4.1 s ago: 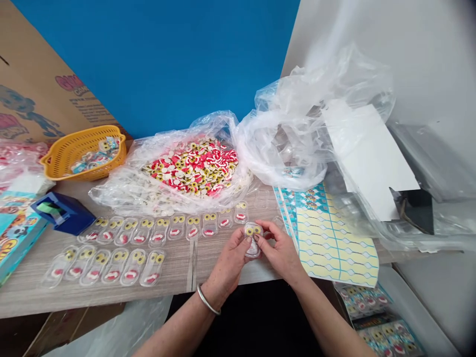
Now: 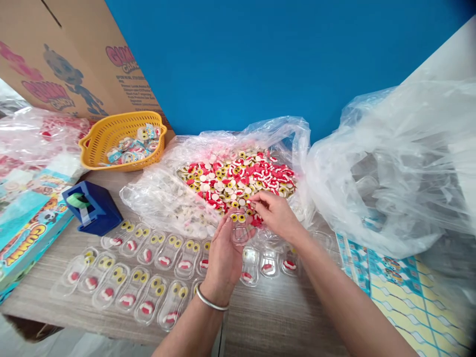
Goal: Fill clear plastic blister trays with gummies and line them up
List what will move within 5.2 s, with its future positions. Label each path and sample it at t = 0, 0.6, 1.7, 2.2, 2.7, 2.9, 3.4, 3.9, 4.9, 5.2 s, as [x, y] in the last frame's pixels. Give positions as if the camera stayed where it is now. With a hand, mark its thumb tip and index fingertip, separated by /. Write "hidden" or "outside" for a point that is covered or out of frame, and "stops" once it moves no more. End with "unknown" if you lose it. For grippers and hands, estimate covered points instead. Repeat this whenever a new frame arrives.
clear blister tray with gummies: [239, 227] [298, 261] [344, 289] outside outside outside [239, 338] [225, 325] stops
clear blister tray with gummies: hidden hidden hidden hidden hidden hidden hidden [328, 247] [244, 233] [241, 226]
clear plastic blister lid: hidden hidden [399, 216] [345, 314] [311, 332] [257, 337] hidden hidden hidden hidden
left hand: [234, 218]/[237, 210] [278, 246]/[278, 233] [304, 255]/[305, 246] [356, 310]/[341, 281] [322, 343]/[299, 290] outside/[257, 336] [231, 352]/[230, 334] [279, 352]/[279, 335] [249, 225]/[243, 218] [245, 219]/[238, 211]
right hand: [254, 206]/[247, 206] [276, 268]/[272, 264] [409, 222]/[406, 209] [357, 322]/[344, 291] [314, 335]/[309, 310] [265, 337]/[263, 313] [237, 317]/[236, 307] [336, 271]/[321, 260] [254, 192]/[246, 190] [256, 195]/[252, 197]

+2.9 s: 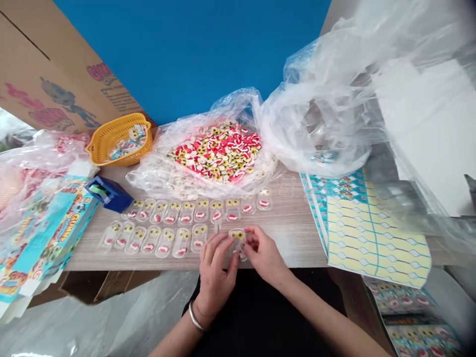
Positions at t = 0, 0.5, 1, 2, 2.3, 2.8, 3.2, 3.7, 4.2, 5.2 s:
clear blister tray with gummies: [237, 243] [217, 234] [205, 225] stops
clear blister tray with gummies: hidden hidden [289, 183] [219, 182] [218, 179] stops
left hand: [239, 253]/[234, 239] [224, 259]/[221, 249] [250, 244]/[248, 234] [219, 172]/[220, 175] [218, 172]/[216, 172] [217, 169]/[220, 171] [217, 168]/[218, 171] [218, 169]/[218, 170] [217, 170]/[218, 169] [214, 170]/[215, 168]
right hand: [244, 244]/[242, 232] [226, 240]/[225, 235] [295, 197]/[286, 194] [229, 157]/[223, 158] [229, 158]/[227, 160] [226, 164]/[224, 165] [231, 162]/[228, 161] [242, 158]/[238, 158] [226, 175]/[222, 176] [225, 168]/[224, 167]

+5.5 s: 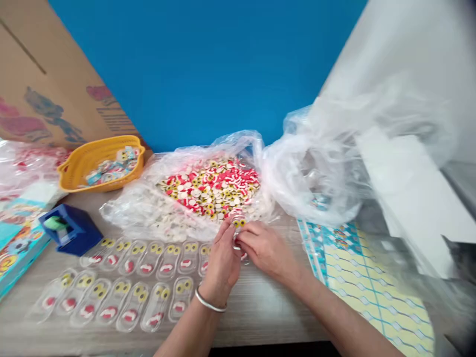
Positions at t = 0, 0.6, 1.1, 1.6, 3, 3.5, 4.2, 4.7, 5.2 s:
clear blister tray with gummies: [239, 230] [274, 242] [273, 242] [305, 241] [298, 247] [317, 262] [314, 285] [298, 288] [276, 292]
clear plastic blister lid: hidden hidden [318, 182] [303, 235] [332, 209] [310, 255] [309, 281] [295, 285] [274, 289]
left hand: [239, 224]/[237, 217] [270, 232]/[270, 226] [270, 233]/[268, 225] [315, 234]/[292, 218] [301, 241]/[287, 227] [323, 262]/[309, 240] [316, 281]/[310, 262] [303, 291]/[296, 265] [281, 297]/[272, 276]
right hand: [239, 244]/[239, 247] [320, 187]/[311, 185] [317, 187]/[314, 189] [317, 256]/[309, 257] [337, 212]/[336, 215] [309, 244]/[308, 244] [313, 270]/[304, 262] [302, 273]/[296, 265] [280, 285]/[276, 276]

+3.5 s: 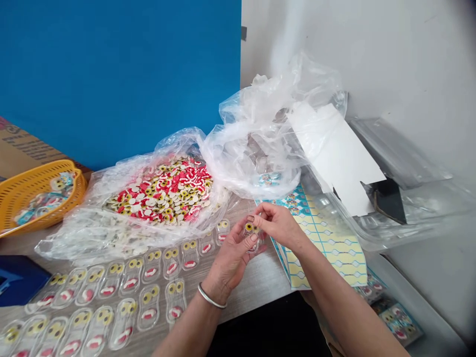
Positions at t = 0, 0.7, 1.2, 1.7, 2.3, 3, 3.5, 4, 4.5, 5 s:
clear blister tray with gummies: [253, 235] [251, 254] [239, 261] [223, 271] [193, 283] [193, 287] stops
clear blister tray with gummies: hidden hidden hidden hidden hidden [214, 246] [173, 234] stops
clear plastic blister lid: [254, 230] [252, 253] [240, 260] [225, 269] hidden hidden hidden hidden hidden hidden
left hand: [257, 233]/[252, 218] [252, 251]/[253, 236] [242, 263]/[242, 242] [228, 275]/[224, 258] [201, 308]/[206, 294] [206, 234]/[218, 229] [166, 221]/[171, 219] [163, 218]/[179, 216] unknown
right hand: [250, 221]/[252, 221] [255, 242]/[249, 238] [245, 247]/[244, 242] [228, 264]/[228, 257] [209, 269]/[209, 265] [225, 260]/[219, 263] [192, 203]/[192, 206] [181, 214]/[176, 222] [185, 224]/[184, 228] [185, 191]/[183, 193]

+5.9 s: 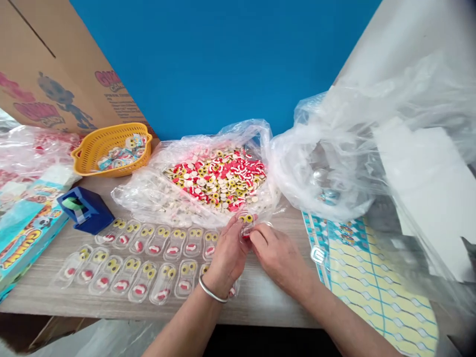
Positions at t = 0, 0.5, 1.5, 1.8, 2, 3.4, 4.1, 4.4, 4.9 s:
clear blister tray with gummies: [246, 229] [271, 239] [277, 247] [292, 252] [287, 253] [282, 233] stops
clear blister tray with gummies: hidden hidden hidden hidden hidden hidden [239, 235] [224, 220] [220, 217]
clear plastic blister lid: hidden hidden [339, 197] [308, 255] [296, 258] hidden hidden hidden hidden
left hand: [249, 220]/[249, 214] [281, 230]/[282, 227] [288, 238]/[287, 232] [291, 235]/[304, 237] [307, 258]/[303, 245] [294, 281]/[296, 266] [228, 222]/[232, 212] [212, 210]/[217, 205] [210, 209]/[216, 205]
right hand: [257, 242]/[251, 244] [306, 238]/[300, 239] [350, 193]/[353, 194] [317, 257]/[309, 242] [304, 262]/[298, 248] [327, 264]/[331, 255] [249, 232]/[240, 228] [235, 185]/[232, 183] [237, 187]/[228, 185]

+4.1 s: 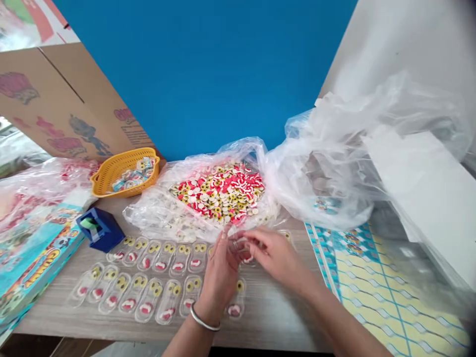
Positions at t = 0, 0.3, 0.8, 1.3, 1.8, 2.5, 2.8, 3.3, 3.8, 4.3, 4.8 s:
clear blister tray with gummies: [239, 247] [225, 234] [221, 230] [218, 230] [220, 237] [221, 237] [220, 234] [226, 233] [263, 243] [271, 245] [293, 257]
left hand: [227, 234]/[233, 225] [213, 223]/[218, 219] [211, 223]/[218, 219] [214, 222]/[220, 218] [220, 225]/[222, 224] [218, 226]/[220, 226] [218, 223]/[218, 225] [222, 227]/[222, 222] [262, 237]/[258, 231] [266, 239]/[266, 232] [292, 247]/[285, 242]
right hand: [249, 244]/[240, 241] [235, 198]/[233, 197] [237, 200]/[229, 199] [230, 211]/[227, 213] [228, 228]/[219, 226] [230, 220]/[227, 224] [238, 186]/[235, 184] [240, 209]/[236, 208] [287, 234]/[279, 233] [323, 188]/[320, 190] [327, 247]/[317, 243]

